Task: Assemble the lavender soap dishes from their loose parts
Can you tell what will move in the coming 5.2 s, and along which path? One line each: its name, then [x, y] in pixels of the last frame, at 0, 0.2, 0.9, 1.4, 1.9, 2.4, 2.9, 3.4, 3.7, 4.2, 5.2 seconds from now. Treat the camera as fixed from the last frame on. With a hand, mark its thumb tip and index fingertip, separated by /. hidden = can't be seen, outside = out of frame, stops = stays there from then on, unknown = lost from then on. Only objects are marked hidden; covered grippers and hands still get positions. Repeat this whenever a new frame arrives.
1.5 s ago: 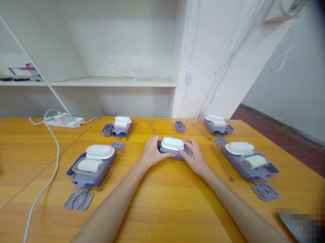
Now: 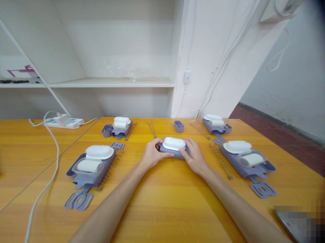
lavender soap dish body with white brush top: [175, 148] [176, 148] [173, 153] [172, 153] [172, 153] [172, 153] [173, 153] [173, 153] [173, 153] [173, 153] [168, 146]
flat lavender slotted plate: hidden hidden [171, 140] [171, 140] [171, 140] [171, 140] [171, 140] [171, 140] [171, 140] [171, 140] [189, 140]
left hand: [174, 155]/[165, 145] [174, 157]/[165, 145] [158, 138]/[158, 146] [159, 140]/[158, 147] [160, 140]/[157, 148] [160, 141]/[157, 148] [168, 149]/[164, 142] [178, 162]/[171, 141] [177, 161]/[171, 142] [175, 157]/[171, 142] [170, 148]/[163, 137]
right hand: [181, 149]/[179, 142] [181, 148]/[181, 141] [186, 145]/[181, 141] [184, 145]/[179, 142] [183, 146]/[179, 142] [184, 146]/[178, 143] [186, 144]/[180, 141] [191, 138]/[183, 138] [192, 134]/[183, 134] [187, 131]/[178, 134] [188, 140]/[190, 146]

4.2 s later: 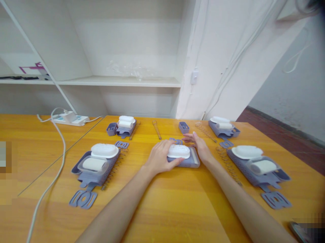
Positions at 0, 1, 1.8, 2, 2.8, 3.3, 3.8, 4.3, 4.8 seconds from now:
lavender soap dish body with white brush top: [180, 155] [174, 148] [175, 146] [178, 146] [181, 145] [180, 141] stops
flat lavender slotted plate: [177, 141] [196, 143] [172, 166] [174, 168] stops
long metal coil spring: [157, 130] [157, 130] [157, 130] [157, 130] [157, 130] [167, 134] [162, 133] [175, 141] [187, 143]
left hand: [182, 160]/[178, 144] [176, 150]/[169, 139] [175, 147]/[163, 135] [170, 143]/[165, 136] [158, 145]/[162, 139] [159, 143]/[156, 142] [157, 141]/[158, 139] [169, 153]/[173, 148] [186, 173]/[186, 158]
right hand: [194, 133]/[184, 136] [195, 142]/[197, 149] [178, 186]/[172, 180] [182, 173]/[175, 170] [185, 163]/[176, 159] [185, 155]/[180, 153] [185, 155]/[181, 156] [179, 150]/[176, 140] [181, 146]/[175, 141]

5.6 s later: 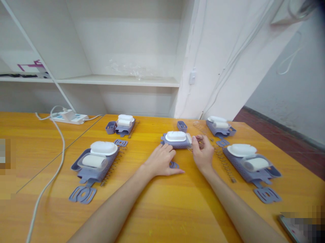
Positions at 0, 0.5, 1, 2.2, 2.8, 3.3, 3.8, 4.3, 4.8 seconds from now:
flat lavender slotted plate: [173, 165] [172, 158] [173, 144] [171, 147] [173, 145] stops
long metal coil spring: [197, 140] [193, 140] [188, 146] [196, 151] [195, 151] [192, 154] stops
left hand: [184, 174]/[173, 160] [180, 159]/[170, 157] [172, 146]/[173, 144] [174, 147]/[175, 144] [174, 145]/[173, 140] [172, 143]/[173, 140] [171, 144]/[171, 138] [173, 146]/[173, 138] [171, 143]/[171, 136]
right hand: [194, 137]/[194, 138] [187, 140]/[186, 144] [183, 143]/[183, 142] [177, 147]/[178, 145] stops

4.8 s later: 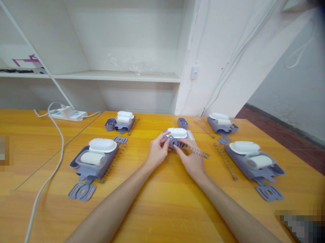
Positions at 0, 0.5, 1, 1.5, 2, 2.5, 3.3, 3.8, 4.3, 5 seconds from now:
long metal coil spring: [193, 149] [193, 148] [193, 147] [193, 147] [194, 147] [194, 146] [191, 148] [192, 150] [190, 149] [187, 142]
left hand: [172, 140]/[171, 133] [174, 144]/[173, 135] stops

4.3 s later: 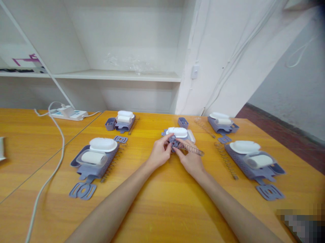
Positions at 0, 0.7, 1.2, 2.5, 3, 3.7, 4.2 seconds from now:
flat lavender slotted plate: [174, 142] [174, 144] [175, 145] [175, 147] [176, 146] [170, 147] [176, 130]
long metal coil spring: [190, 148] [188, 142] [186, 143] [183, 151] [190, 138] [188, 139] [194, 136]
left hand: [172, 144]/[175, 135] [174, 144]/[175, 135] [175, 145]/[176, 135] [175, 146]/[178, 138] [177, 145]/[176, 138] [168, 143]/[169, 140] [162, 133]/[165, 135]
right hand: [175, 147]/[175, 140] [174, 147]/[176, 142] [177, 147]/[176, 142] [179, 146]/[178, 141] [180, 146]/[178, 142] [186, 147]/[179, 145] [188, 144]/[185, 134]

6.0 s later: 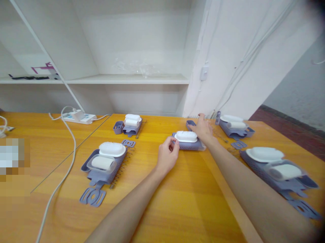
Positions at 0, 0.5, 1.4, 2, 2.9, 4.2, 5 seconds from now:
flat lavender slotted plate: [218, 117] [219, 113] [227, 130] [206, 130] [219, 130] [210, 135] [206, 145]
long metal coil spring: [201, 117] [206, 118] [217, 146] [204, 149] [212, 146] [202, 146] [198, 151]
small lavender oval end cap: [191, 125] [195, 122] [200, 154] [196, 159] [194, 157] [191, 158] [190, 156]
left hand: [179, 142]/[179, 144] [193, 158]/[192, 159] [192, 158]/[191, 154] [197, 168]/[194, 146] [197, 164]/[191, 152] stops
right hand: [190, 125]/[199, 115] [196, 121]/[203, 114] [203, 160]/[210, 147] [197, 164]/[198, 148] [208, 155]/[205, 141] [199, 154]/[191, 142] [198, 156]/[188, 149]

